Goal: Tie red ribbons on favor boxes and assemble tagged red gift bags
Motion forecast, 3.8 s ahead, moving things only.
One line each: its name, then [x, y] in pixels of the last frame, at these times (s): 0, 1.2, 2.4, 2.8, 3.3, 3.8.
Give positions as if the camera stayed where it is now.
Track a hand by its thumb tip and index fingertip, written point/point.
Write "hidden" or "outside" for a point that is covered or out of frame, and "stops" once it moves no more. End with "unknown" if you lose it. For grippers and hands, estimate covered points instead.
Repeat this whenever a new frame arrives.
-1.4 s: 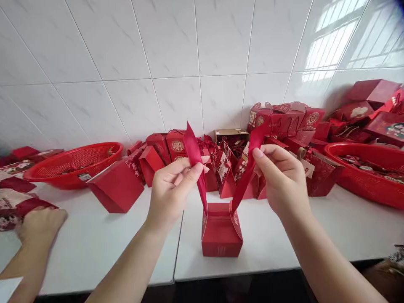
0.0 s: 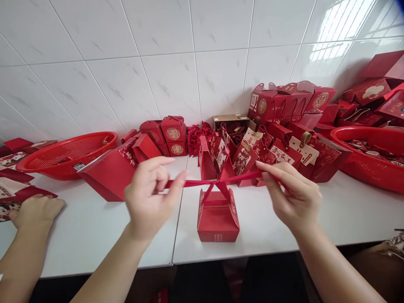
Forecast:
red satin ribbon: [218, 183] [214, 204] [215, 205] [221, 208] [214, 204] [212, 214]
left hand: [180, 176]/[172, 163] [207, 207]/[202, 200] [210, 201]/[214, 213] [209, 216]/[226, 211] [191, 198]/[195, 202] [195, 202]/[194, 208]
right hand: [264, 176]/[253, 165] [219, 220]/[214, 186] [220, 204]/[225, 212] [223, 219]/[225, 218] [238, 213]/[243, 210] [242, 230]/[244, 222]

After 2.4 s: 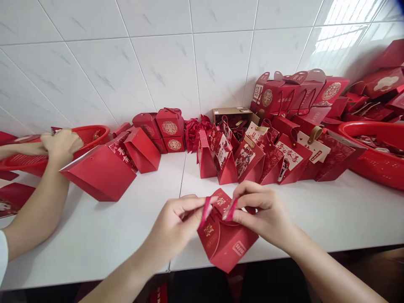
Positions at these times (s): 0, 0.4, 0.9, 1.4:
red favor box with gold characters: [226, 232] [222, 228] [217, 218] [215, 228]
red satin ribbon: [218, 210] [224, 212] [215, 207] [213, 219]
left hand: [212, 206]/[217, 219] [210, 222]/[230, 216] [190, 201]/[195, 205] [194, 205]/[194, 211]
right hand: [224, 211]/[229, 219] [226, 225]/[229, 225] [242, 218]/[249, 215] [248, 237]/[250, 228]

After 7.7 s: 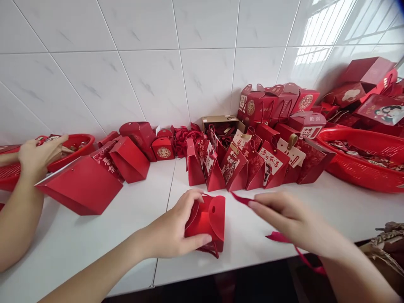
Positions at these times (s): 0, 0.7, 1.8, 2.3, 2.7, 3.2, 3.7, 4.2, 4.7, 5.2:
red favor box with rope handles: [206, 223] [213, 226] [212, 226] [206, 228] [206, 227] [205, 237] [208, 242] [211, 231] [210, 226] [208, 224]
red satin ribbon: [294, 245] [265, 242] [260, 261] [239, 241] [236, 245] [232, 250] [199, 230] [216, 220] [215, 218] [218, 212]
left hand: [205, 235]/[205, 204] [209, 221]/[221, 210] [211, 215]/[215, 217] [199, 202]/[199, 208] [190, 225]/[185, 222] [181, 214]/[180, 208] [184, 212]/[184, 227] [166, 216]/[167, 214] [184, 216]/[174, 235] [177, 222]/[177, 227]
right hand: [244, 208]/[267, 226] [234, 214]/[259, 225] [230, 215]/[247, 223] [203, 202]/[206, 211] unknown

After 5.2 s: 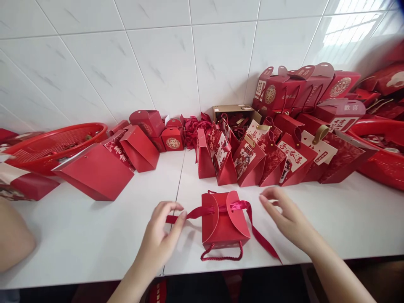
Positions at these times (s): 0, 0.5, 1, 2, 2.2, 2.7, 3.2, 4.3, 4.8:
red favor box with rope handles: [224, 220] [224, 220] [224, 220] [230, 238] [235, 239] [232, 223] [232, 223] [232, 223] [235, 218]
red satin ribbon: [230, 207] [218, 206] [222, 210] [235, 220] [240, 222] [245, 141] [231, 169] [233, 205] [233, 206]
left hand: [186, 215]/[187, 219] [178, 213]/[173, 194] [156, 211]/[161, 200] [199, 130]/[201, 123] [196, 124]/[207, 125] [245, 146]/[239, 172] [221, 159]/[223, 153] [213, 201]/[214, 194] [218, 199]/[203, 206]
right hand: [259, 199]/[260, 209] [256, 209]/[251, 201] [273, 207]/[272, 218] [274, 139]/[262, 149] [283, 133]/[270, 143] [243, 149]/[236, 154] [249, 168]/[230, 171] [258, 208]/[247, 187] [256, 207]/[267, 207]

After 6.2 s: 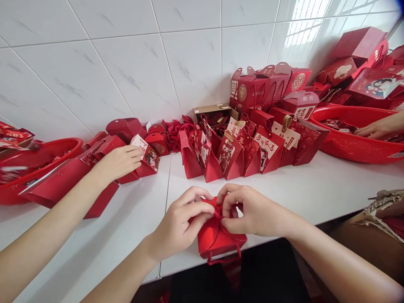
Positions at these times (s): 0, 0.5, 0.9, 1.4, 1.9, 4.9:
red favor box with rope handles: [220, 231] [211, 232] [211, 233] [212, 221] [213, 225] hidden
red satin ribbon: [218, 215] [210, 225] [210, 226] [211, 212] [206, 208] hidden
left hand: [201, 209]/[211, 216] [190, 219]/[186, 231] [188, 209]/[183, 224] [188, 196]/[190, 205] [195, 209]/[188, 216] [167, 143]/[161, 137]
right hand: [229, 222]/[232, 223] [245, 223]/[248, 223] [249, 236]/[250, 231] [241, 233]/[248, 230] [209, 213]/[214, 208] [191, 215]/[192, 219]

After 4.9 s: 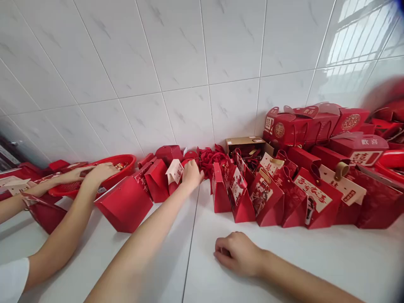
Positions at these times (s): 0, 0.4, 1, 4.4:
red favor box with rope handles: [190, 167] [191, 173] [193, 192] [234, 273]
right hand: [221, 258]/[221, 263] [219, 244]/[222, 251] [221, 230]/[227, 240] [291, 247]/[334, 296]

